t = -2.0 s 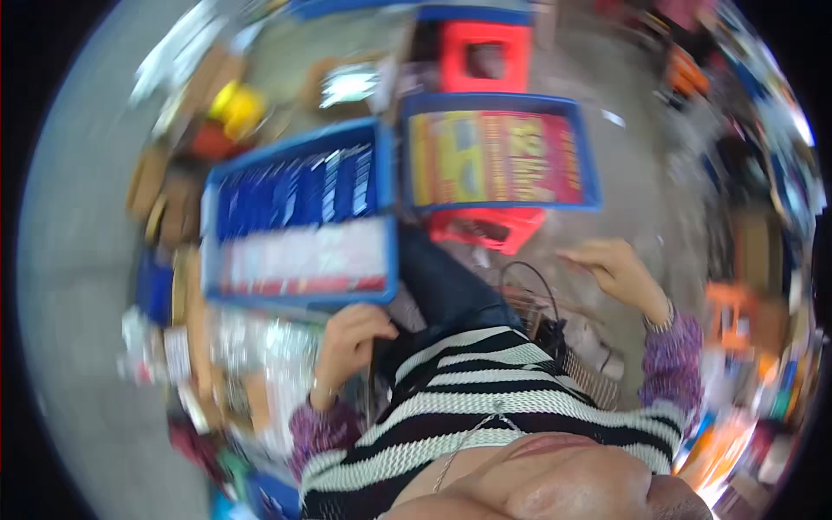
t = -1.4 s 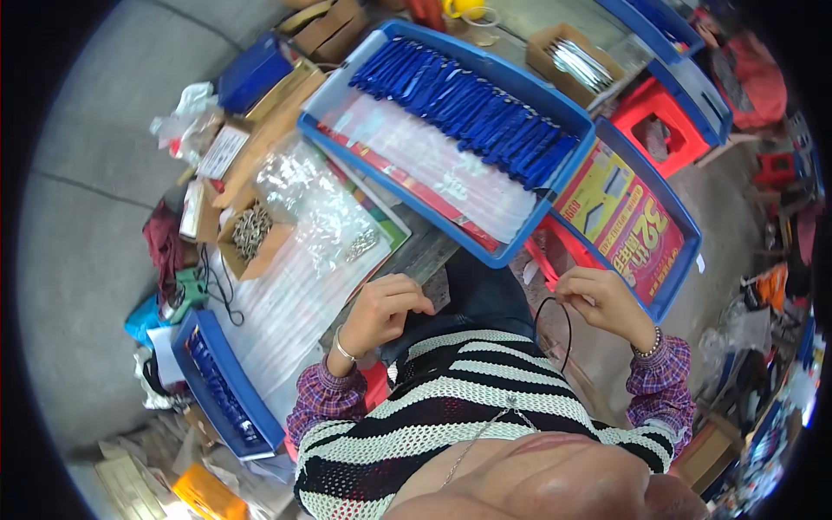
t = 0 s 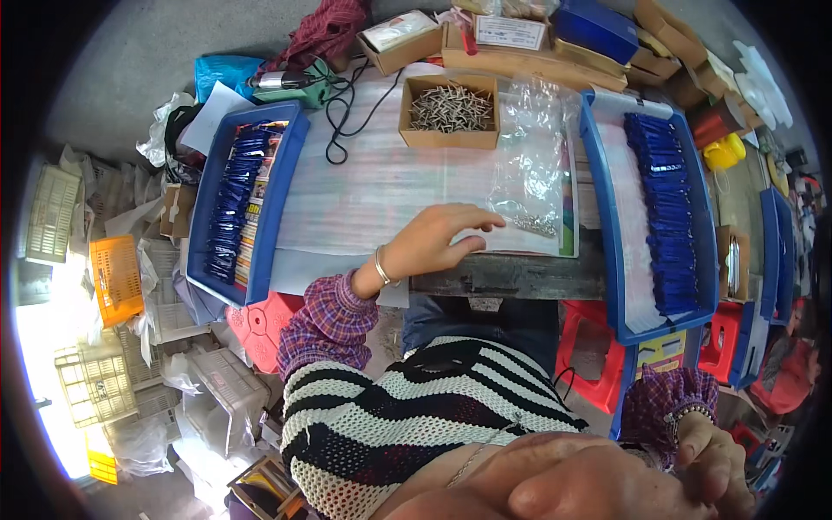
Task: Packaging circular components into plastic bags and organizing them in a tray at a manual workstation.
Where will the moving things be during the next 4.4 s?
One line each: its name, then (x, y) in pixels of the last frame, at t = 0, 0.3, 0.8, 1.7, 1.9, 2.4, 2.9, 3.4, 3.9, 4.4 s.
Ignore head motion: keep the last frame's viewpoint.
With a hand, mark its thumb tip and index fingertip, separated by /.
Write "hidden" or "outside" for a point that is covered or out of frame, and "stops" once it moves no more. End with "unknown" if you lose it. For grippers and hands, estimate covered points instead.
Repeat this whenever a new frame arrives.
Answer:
small blue plastic box: (594, 35) (594, 35) (594, 35) (594, 35) (594, 35) (600, 37) (668, 147) (525, 276) (514, 278) (504, 275)
flat blue box lid: (598, 22) (598, 22) (598, 22) (598, 22) (598, 22) (605, 21) (674, 128) (530, 265) (518, 269) (414, 190)
left hand: (479, 244)/(500, 222) (462, 171)/(478, 139) (462, 161)/(471, 145) (440, 270)/(446, 264) (436, 271)/(443, 267) (433, 274)/(441, 269) (449, 264)/(449, 245) (507, 316)/(545, 252) (492, 309)/(528, 258) (419, 224)/(415, 174)

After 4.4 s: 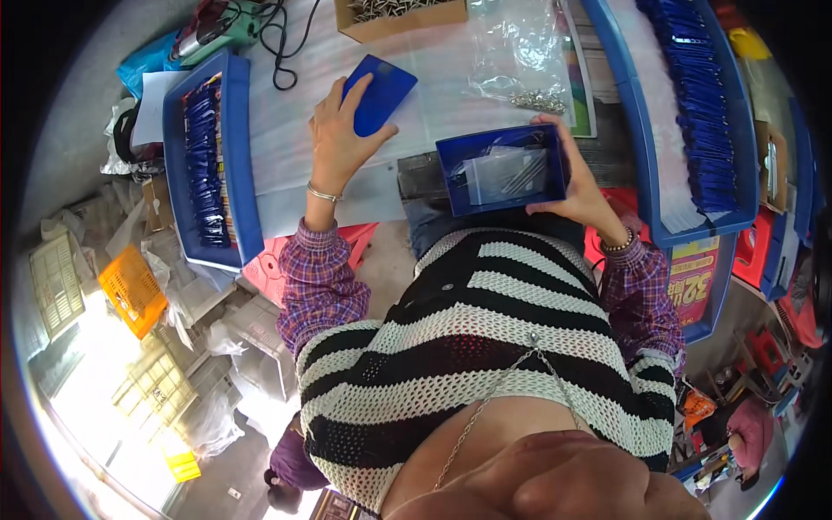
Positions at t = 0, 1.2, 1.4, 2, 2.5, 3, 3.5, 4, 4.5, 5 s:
small clear pouch of metal rods: (504, 175) (521, 185) (518, 192) (519, 179) (515, 186) (521, 184) (517, 196) (516, 187) (488, 182) (488, 176)
left hand: (392, 130)/(370, 78) (497, 228)/(528, 204) (512, 259)/(543, 244) (488, 186)/(503, 150) (512, 230)/(538, 218) (489, 200)/(517, 169) (512, 241)/(534, 229) (501, 218)/(524, 206) (394, 153)/(381, 101) (397, 154)/(379, 88)
right hand: (528, 212)/(543, 117) (524, 208)/(546, 128) (526, 210)/(541, 130) (524, 216)/(549, 126) (528, 210)/(549, 127) (525, 210)/(545, 132) (529, 205)/(551, 134) (524, 206)/(551, 133) (512, 221)/(537, 137) (514, 217)/(540, 131)

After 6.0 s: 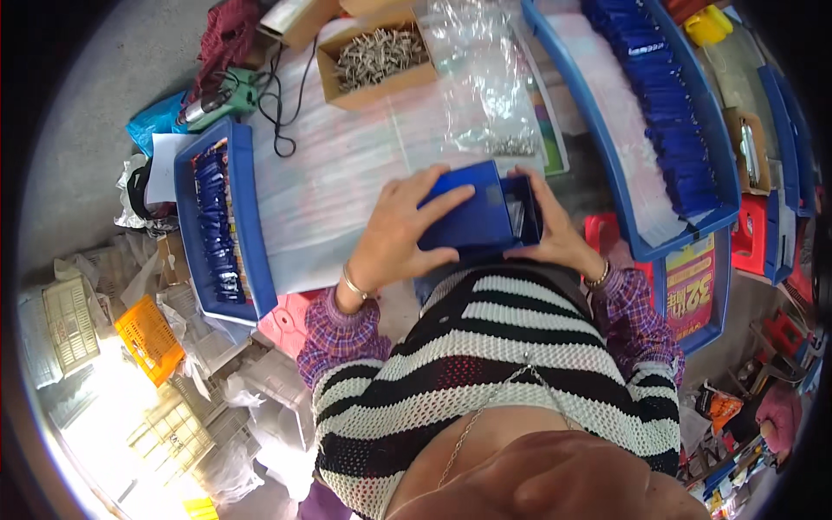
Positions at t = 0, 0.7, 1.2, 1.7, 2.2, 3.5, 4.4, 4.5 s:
small blue plastic box: (494, 224) (492, 224) (491, 223) (490, 223) (490, 220) outside outside outside
flat blue box lid: (463, 208) (489, 217) (486, 217) (484, 218) (485, 214) outside outside outside
left hand: (450, 253)/(468, 187) (483, 263)/(508, 211) (483, 263)/(506, 208) (476, 263)/(503, 203) (465, 258)/(507, 204) outside outside outside
right hand: (508, 257)/(521, 169) (507, 258)/(523, 171) (508, 255)/(523, 164) (509, 256)/(524, 165) (509, 254)/(527, 163) (538, 224)/(517, 212) stops

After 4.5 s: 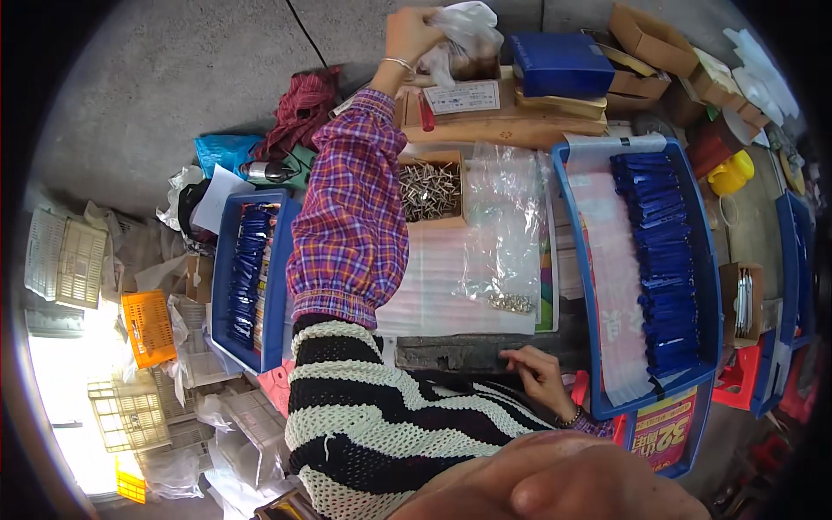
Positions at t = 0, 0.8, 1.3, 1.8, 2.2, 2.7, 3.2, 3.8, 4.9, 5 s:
white plastic bag with red print: (462, 42) (428, 23) (440, 28) (450, 34) stops
clear plastic bag of small metal parts: (503, 231) (503, 231) (503, 231) (503, 231) (503, 231) (503, 231) (503, 231) (503, 231) (539, 247) (534, 249)
left hand: (451, 36)/(438, 16) outside (442, 32)/(439, 6) (393, 425)/(418, 415) (389, 444)/(420, 428) (406, 434)/(427, 430) (420, 395)/(431, 382) (440, 365)/(446, 355) (440, 367)/(444, 364) (440, 365)/(443, 363)
right hand: (520, 365)/(506, 354) (519, 373)/(504, 364) (518, 372)/(505, 364) (533, 458)/(523, 449) (531, 499)/(518, 474) (531, 474)/(522, 459) (528, 349)/(525, 329) (548, 256)/(561, 226) (563, 257)/(559, 249) (561, 263)/(558, 255)

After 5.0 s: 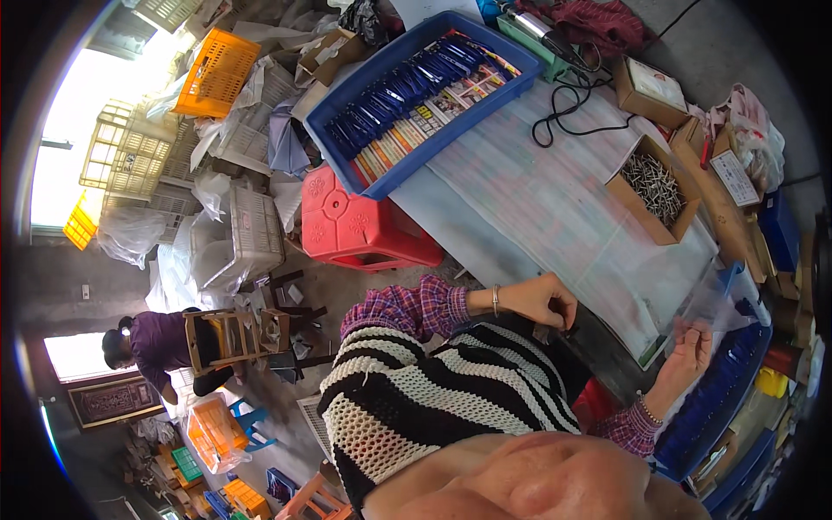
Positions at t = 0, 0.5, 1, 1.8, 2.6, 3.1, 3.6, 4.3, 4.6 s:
clear plastic bag of small metal parts: (695, 309) (698, 308) (693, 314) (682, 324) (644, 302) (659, 291) (667, 272) stops
left hand: (561, 327)/(565, 327) (569, 321)/(576, 320) (570, 302)/(586, 304) (562, 310)/(570, 313) (597, 280)/(614, 243) (639, 260)/(641, 258) (671, 288)/(680, 271) (669, 290)/(683, 279) (693, 287)/(687, 274)
right hand: (693, 332)/(695, 325) (695, 335)/(696, 325) (687, 337)/(688, 328) (679, 340)/(680, 331) (663, 348)/(661, 342) (681, 356)/(693, 344) (639, 420)/(645, 412) (628, 427)/(635, 423) (632, 432)/(646, 422)

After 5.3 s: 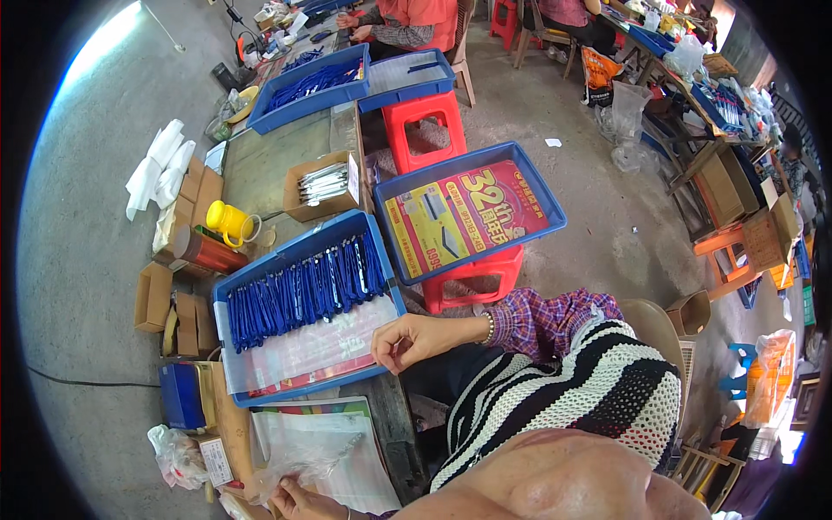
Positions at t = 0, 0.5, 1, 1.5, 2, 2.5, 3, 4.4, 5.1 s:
clear plastic bag of small metal parts: (306, 460) (305, 460) (305, 457) (307, 460) (309, 461) (308, 461) (309, 461) (304, 477) (304, 483)
left hand: (310, 489)/(299, 480) (279, 483)/(287, 480) (293, 485)/(293, 477) (280, 482)/(288, 480) (279, 479)/(285, 477) (284, 481)/(290, 480) (283, 480)/(285, 477) (290, 493)/(286, 492) (296, 502)/(292, 502)
right hand: (398, 372)/(397, 372) (398, 374)/(395, 370) (401, 370)/(399, 372) (400, 375)/(403, 375) (407, 374)/(400, 384) (407, 371)/(400, 385) (401, 381)/(384, 386) (389, 363)/(380, 372) (238, 317)/(220, 312)

